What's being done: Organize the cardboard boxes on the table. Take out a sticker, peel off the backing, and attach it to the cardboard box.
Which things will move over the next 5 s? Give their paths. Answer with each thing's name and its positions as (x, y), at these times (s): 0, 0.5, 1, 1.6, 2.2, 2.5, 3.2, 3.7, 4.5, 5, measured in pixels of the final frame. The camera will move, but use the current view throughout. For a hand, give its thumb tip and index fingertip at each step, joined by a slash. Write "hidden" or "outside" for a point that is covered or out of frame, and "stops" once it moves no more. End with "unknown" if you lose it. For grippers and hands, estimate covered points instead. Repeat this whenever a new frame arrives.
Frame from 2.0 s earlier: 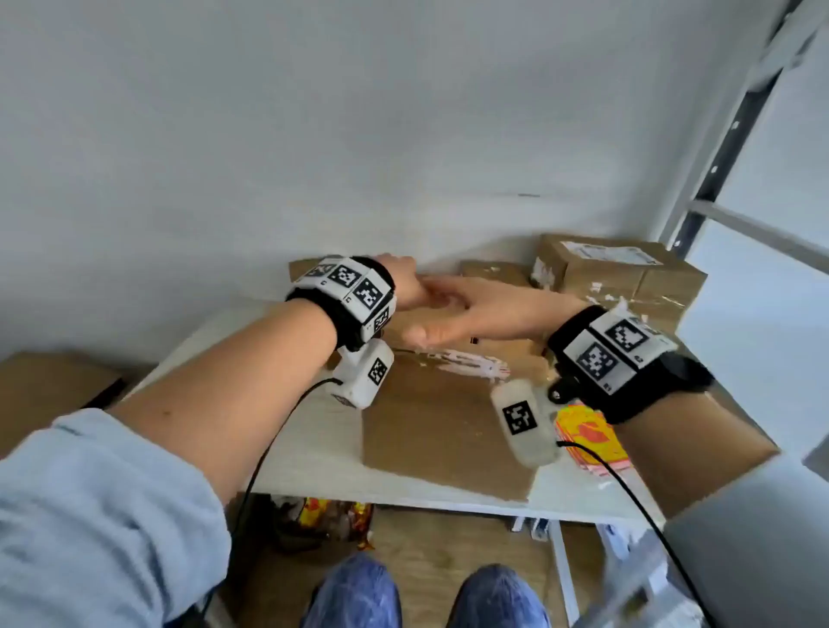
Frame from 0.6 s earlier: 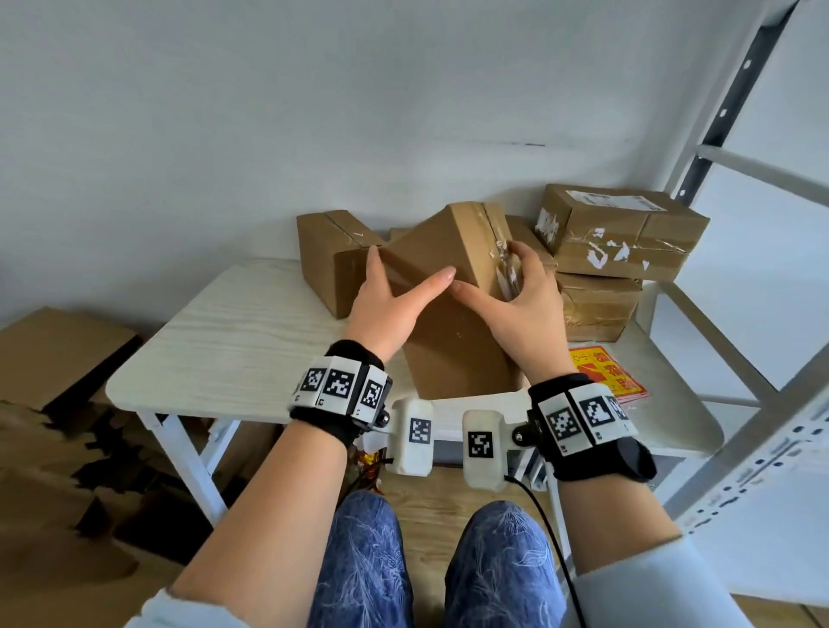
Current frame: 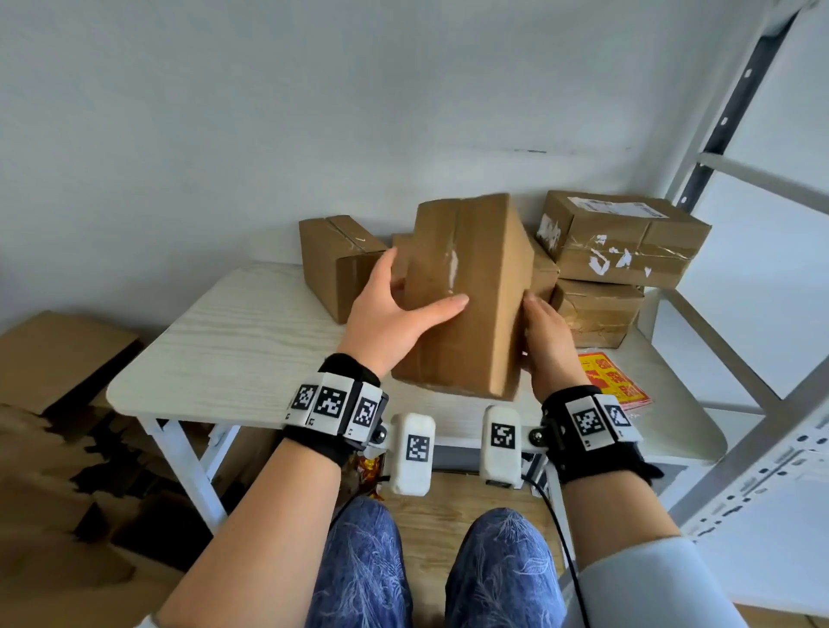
large taped cardboard box: (466, 295) (482, 311) (465, 314) (474, 350) (466, 345) (446, 336) stops
plastic bag of fragile stickers: (611, 379) (611, 379) (611, 379) (611, 379) (611, 379) (611, 379) (602, 378) (595, 391) (630, 356) (666, 341)
left hand: (466, 294)/(406, 249) (449, 309)/(443, 258) (484, 303)/(421, 263) (484, 296)/(441, 294) (486, 288)/(455, 255) (623, 318)/(609, 286) (548, 388)/(551, 374) (562, 397)/(557, 390) (566, 360)/(543, 345) (565, 322)/(572, 309)
right hand: (520, 291)/(503, 295) (507, 301)/(502, 296) (517, 288)/(510, 294) (495, 320)/(494, 284) (507, 284)/(509, 275) (643, 328)/(640, 312) (581, 405)/(588, 381) (610, 397)/(625, 380) (655, 355)/(683, 331) (685, 343)/(701, 322)

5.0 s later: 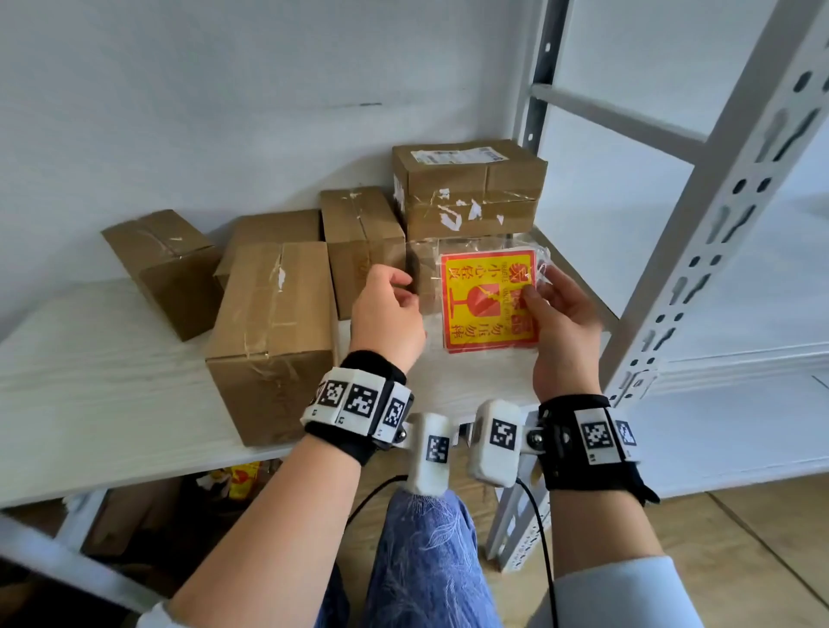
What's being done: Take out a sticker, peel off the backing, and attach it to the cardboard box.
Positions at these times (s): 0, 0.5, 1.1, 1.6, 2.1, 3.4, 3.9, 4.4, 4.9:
plastic bag of fragile stickers: (487, 299) (478, 298) (501, 305) (481, 335) (462, 352) stops
yellow and red fragile sticker: hidden hidden (452, 296) (406, 236) (382, 248) (183, 247) (176, 244) (177, 254) (193, 267)
left hand: (407, 293)/(412, 278) (443, 289)/(423, 286) (420, 267)/(422, 273) (361, 212)/(328, 169) (324, 229)/(346, 206) (193, 267)/(155, 208) (215, 269)/(175, 220) (209, 280)/(175, 235) (156, 292)/(134, 230)
right hand: (527, 290)/(541, 265) (516, 287)/(529, 259) (512, 285)/(517, 274) (519, 331)/(531, 314) (478, 342)/(507, 309) (206, 280)/(211, 283) (214, 255)/(216, 264) (212, 251)/(211, 258) (208, 220)/(205, 231)

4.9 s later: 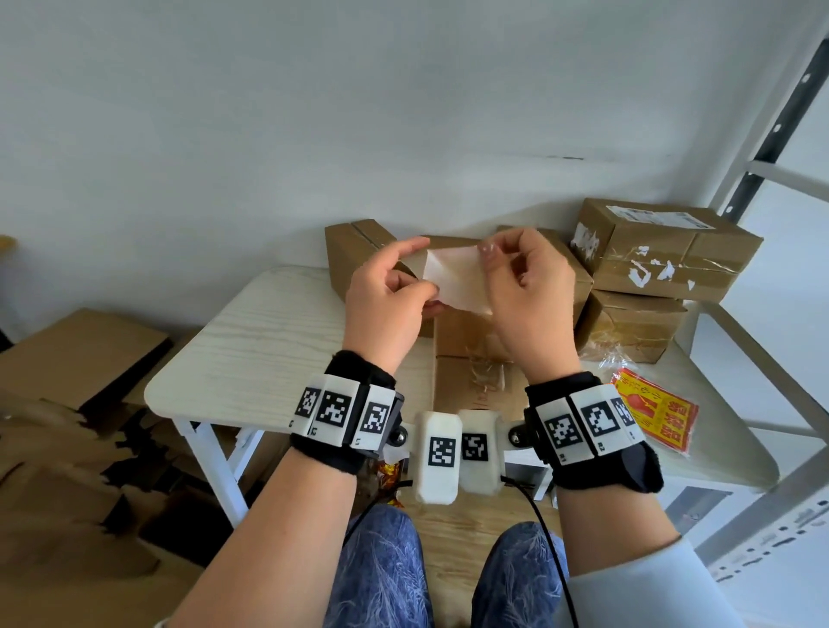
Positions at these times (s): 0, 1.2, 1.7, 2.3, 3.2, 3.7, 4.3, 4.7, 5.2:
large taped cardboard box: (475, 359) (475, 359) (475, 359) (475, 359) (475, 359) (477, 351) (266, 267) (217, 258) (286, 269)
yellow and red fragile sticker: (462, 276) (397, 237) (452, 224) (485, 294) (482, 309) (475, 310) (262, 227) (205, 219) (278, 231)
white sticker backing paper: (437, 278) hidden hidden (289, 299) (289, 299) (289, 299) hidden hidden hidden
left hand: (426, 290)/(425, 238) (321, 291)/(313, 295) (432, 222)/(430, 230) (454, 287)/(433, 259) (470, 306)/(452, 291) (459, 302)/(435, 276) (242, 221)/(218, 179) (183, 212)/(161, 212) (275, 238)/(270, 232)
right hand: (490, 242)/(486, 250) (450, 224)/(446, 232) (501, 240)/(491, 214) (522, 292)/(507, 275) (520, 303)/(506, 293) (506, 299)/(505, 280) (300, 229)/(303, 205) (237, 226)/(243, 205) (293, 240)/(303, 228)

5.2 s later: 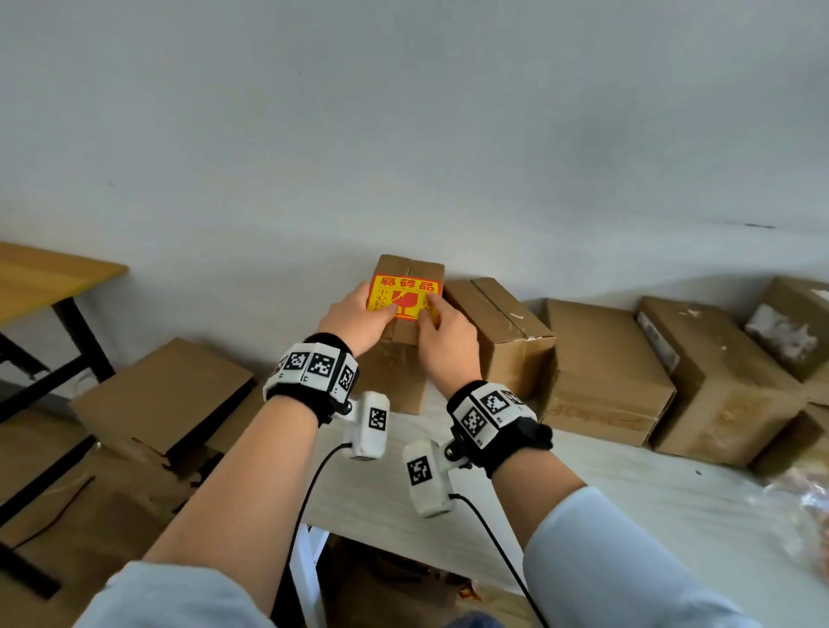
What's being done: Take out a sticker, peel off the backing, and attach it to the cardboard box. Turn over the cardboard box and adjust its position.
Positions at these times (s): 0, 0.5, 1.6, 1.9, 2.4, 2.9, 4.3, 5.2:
large taped cardboard box: (399, 334) (424, 333) (397, 319) stops
small narrow cardboard box: (501, 331) (501, 331) (556, 293) (639, 235) (792, 399) (754, 559) (797, 543) (797, 543)
plastic bag of fragile stickers: (803, 518) (803, 518) (803, 518) (803, 518) (803, 518) (803, 518) (828, 534) outside
yellow and red fragile sticker: (403, 297) (426, 293) (410, 285) stops
left hand: (397, 303)/(388, 292) (424, 288)/(399, 280) (547, 271)/(520, 272) (634, 248)/(527, 268) (808, 320)/(638, 326) (748, 490)/(686, 457) (825, 494)/(811, 496) outside
right hand: (418, 308)/(425, 291) (445, 307)/(452, 287) (590, 311)/(579, 279) (660, 308)/(639, 258) outside (795, 500)/(793, 476) outside outside

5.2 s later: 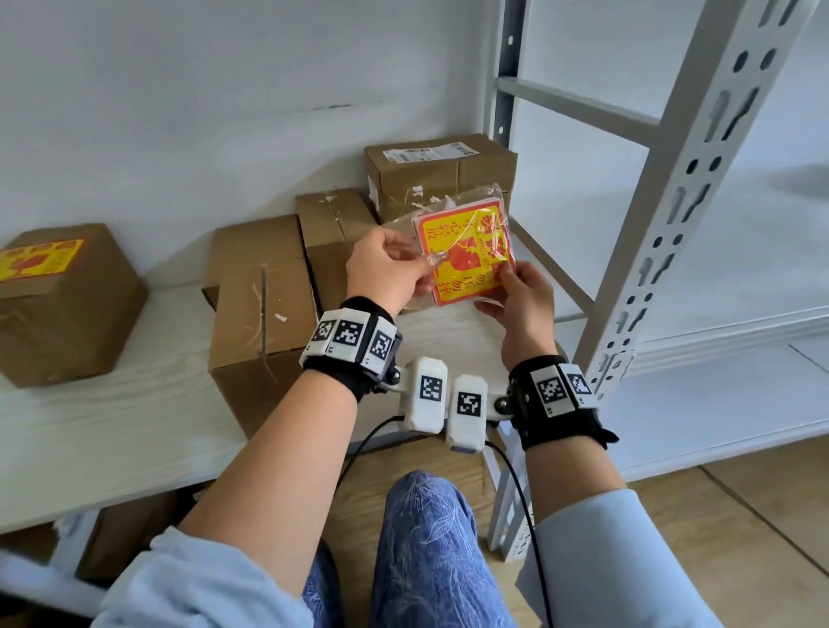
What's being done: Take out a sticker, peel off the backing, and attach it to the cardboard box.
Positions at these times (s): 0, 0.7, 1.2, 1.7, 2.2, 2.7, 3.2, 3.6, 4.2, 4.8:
plastic bag of fragile stickers: (465, 250) (479, 254) (479, 290) (438, 345) stops
yellow and red fragile sticker: hidden (440, 257) (383, 211) (371, 220) (317, 211) (247, 243) (239, 272) (266, 245) (309, 210) (224, 275)
white sticker backing paper: hidden hidden hidden hidden hidden hidden hidden (207, 259) (91, 308) (186, 385)
left hand: (440, 257)/(415, 248) (410, 238)/(407, 277) (340, 186)/(340, 204) (306, 208)/(326, 227) (267, 208)/(287, 232) (220, 234)/(252, 248) (223, 249)/(238, 248) (212, 259)/(224, 263) (115, 311)/(123, 315) (178, 266)/(207, 289)
right hand: (507, 268)/(497, 275) (518, 266)/(502, 277) (523, 300)/(509, 304) (488, 284)/(506, 267) (327, 219)/(331, 205) (238, 247)/(222, 223) (236, 244)/(221, 229) (296, 215)/(275, 233) (338, 208)/(325, 212) (251, 280)/(229, 260)

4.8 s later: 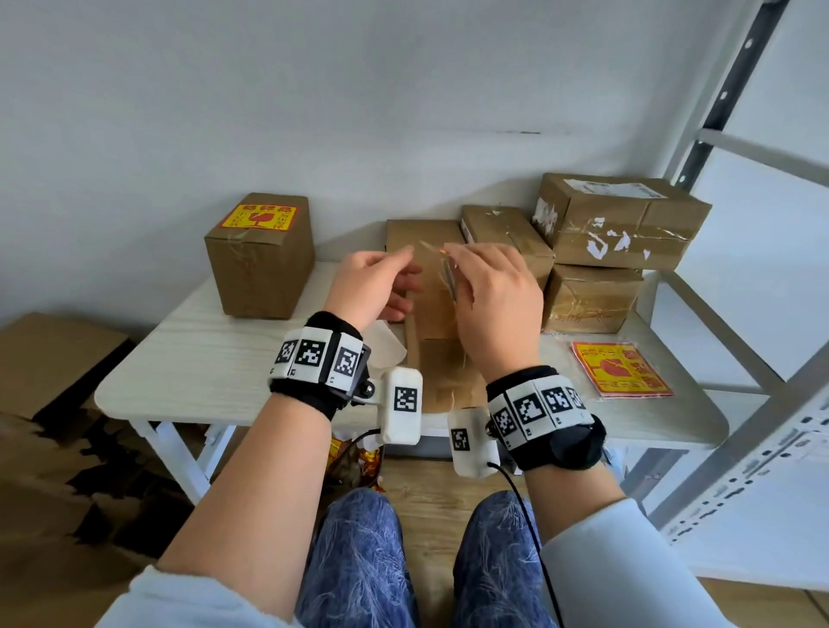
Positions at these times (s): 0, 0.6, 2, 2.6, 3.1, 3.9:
small narrow cardboard box: (443, 339) (443, 339) (443, 339) (443, 339) (455, 341) (412, 236)
yellow and red fragile sticker: (443, 262) (447, 244) (447, 287) (454, 293) (446, 293) (423, 193)
left hand: (409, 245)/(420, 269) (416, 262)/(423, 261) (411, 282)/(414, 254) (423, 291)/(430, 279) (425, 289)/(421, 268) (384, 187)/(358, 174)
right hand: (464, 270)/(450, 250) (465, 254)/(476, 255) (487, 284)/(474, 284) (490, 294)/(471, 287) (469, 287)/(470, 269) (446, 192)/(481, 178)

